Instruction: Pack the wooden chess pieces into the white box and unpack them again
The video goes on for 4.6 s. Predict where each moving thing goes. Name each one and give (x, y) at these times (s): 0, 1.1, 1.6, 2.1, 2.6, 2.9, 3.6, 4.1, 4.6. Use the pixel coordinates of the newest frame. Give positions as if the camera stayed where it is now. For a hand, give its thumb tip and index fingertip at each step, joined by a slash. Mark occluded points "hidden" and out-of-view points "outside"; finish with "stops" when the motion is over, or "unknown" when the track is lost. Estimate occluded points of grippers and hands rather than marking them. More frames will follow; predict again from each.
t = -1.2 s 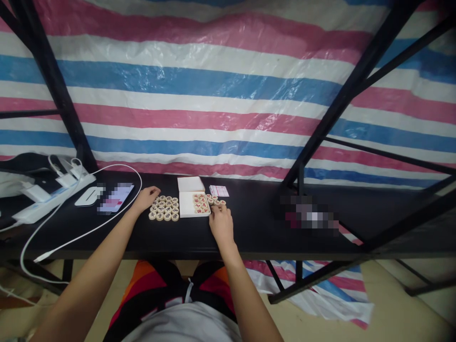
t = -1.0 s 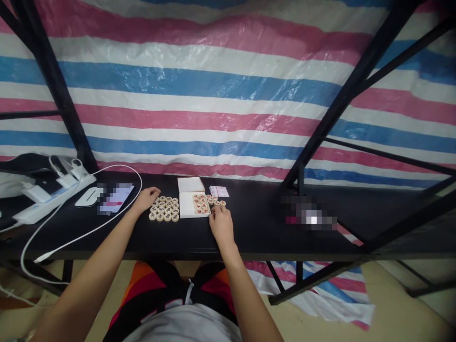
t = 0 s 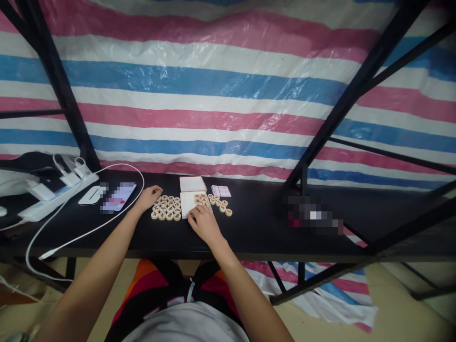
round wooden chess piece, red character: (229, 212) (200, 203) (192, 207) stops
round wooden chess piece, red character: (224, 203) (224, 203) (224, 203) (224, 203) (223, 202) (223, 202) (225, 202) (195, 204) (187, 213)
right hand: (190, 215)/(190, 216) (202, 207)/(200, 205) (190, 208)/(191, 209) (187, 213)/(190, 214) (212, 200)/(211, 198) (222, 203)/(221, 201) (225, 201)/(225, 202) (197, 203)/(196, 203) (187, 213)/(186, 213)

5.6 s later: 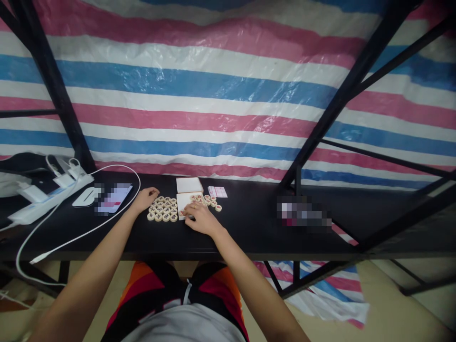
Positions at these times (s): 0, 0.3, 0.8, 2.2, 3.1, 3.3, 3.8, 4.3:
round wooden chess piece, red character: (218, 208) (218, 207) (218, 206) (183, 207) stops
round wooden chess piece, red character: (214, 203) (214, 203) (214, 203) (214, 203) (214, 203) (214, 203) (214, 201) (195, 201)
right hand: (187, 215)/(184, 216) (215, 202)/(213, 200) (220, 204)/(220, 205) (180, 211)/(179, 208) (181, 219)/(182, 209) (193, 206)/(193, 202) (215, 203)/(215, 204) (199, 201)/(198, 201)

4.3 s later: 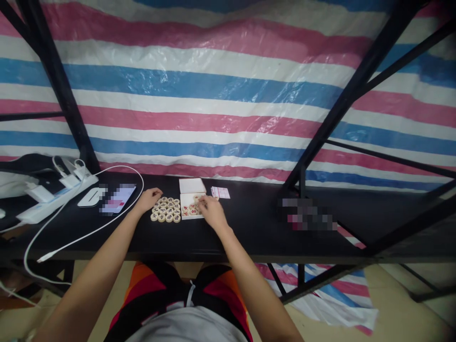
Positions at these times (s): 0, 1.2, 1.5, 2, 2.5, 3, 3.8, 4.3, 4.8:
round wooden chess piece, red character: (199, 202) (187, 203) (191, 201) (188, 204) stops
right hand: (202, 202)/(201, 202) (190, 202)/(190, 203) (196, 200)/(190, 199) (193, 205)/(186, 202) stops

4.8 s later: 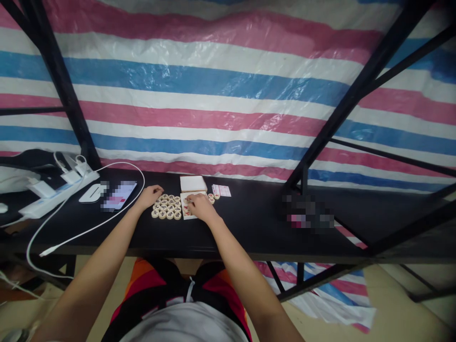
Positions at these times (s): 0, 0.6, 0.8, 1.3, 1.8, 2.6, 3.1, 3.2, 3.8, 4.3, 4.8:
round wooden chess piece, red character: (217, 196) (217, 196) (217, 196) (217, 196) (216, 197) (194, 202) (193, 203) (192, 204) (187, 203) hidden hidden
right hand: (191, 203)/(187, 200) (191, 203)/(185, 202) (193, 201)/(186, 199) (222, 201)/(219, 196) (219, 200)/(218, 198) (194, 202)/(194, 205) (193, 205)/(192, 206) (192, 206)/(190, 205) (189, 207)/(185, 207) (222, 202)/(213, 195) (214, 202)/(213, 200)

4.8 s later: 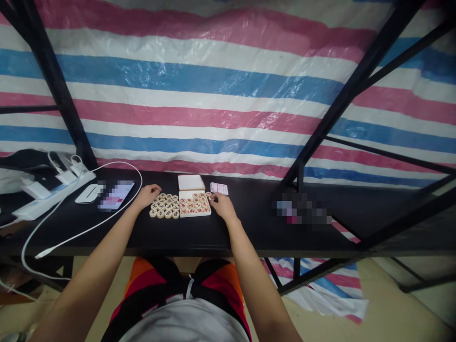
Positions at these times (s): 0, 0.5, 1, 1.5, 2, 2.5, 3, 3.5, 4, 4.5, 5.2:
round wooden chess piece, red character: (212, 199) (185, 194) (187, 196) (184, 198) (189, 198) hidden hidden hidden hidden hidden hidden
round wooden chess piece, red character: (208, 194) (208, 194) (208, 194) (208, 194) (208, 194) (209, 193) (202, 191) (194, 190) (183, 195) stops
right hand: (212, 200)/(211, 198) (187, 197)/(186, 195) (187, 194)/(188, 196) (186, 197)/(186, 198) (190, 196)/(190, 199) (210, 191)/(206, 189) unknown

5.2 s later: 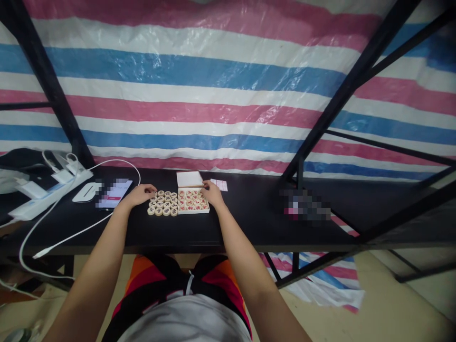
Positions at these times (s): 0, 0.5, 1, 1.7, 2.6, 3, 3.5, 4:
round wooden chess piece, black character: (152, 199) (155, 196) (152, 193) (150, 188) (172, 190) (172, 190) (178, 193) (182, 194)
left hand: (157, 194)/(158, 193) (160, 197)/(160, 194) (159, 193)/(158, 193) (159, 189)/(157, 188) (178, 194)/(178, 194) (178, 193)/(180, 191) (182, 195)/(185, 192) (186, 198)/(188, 193)

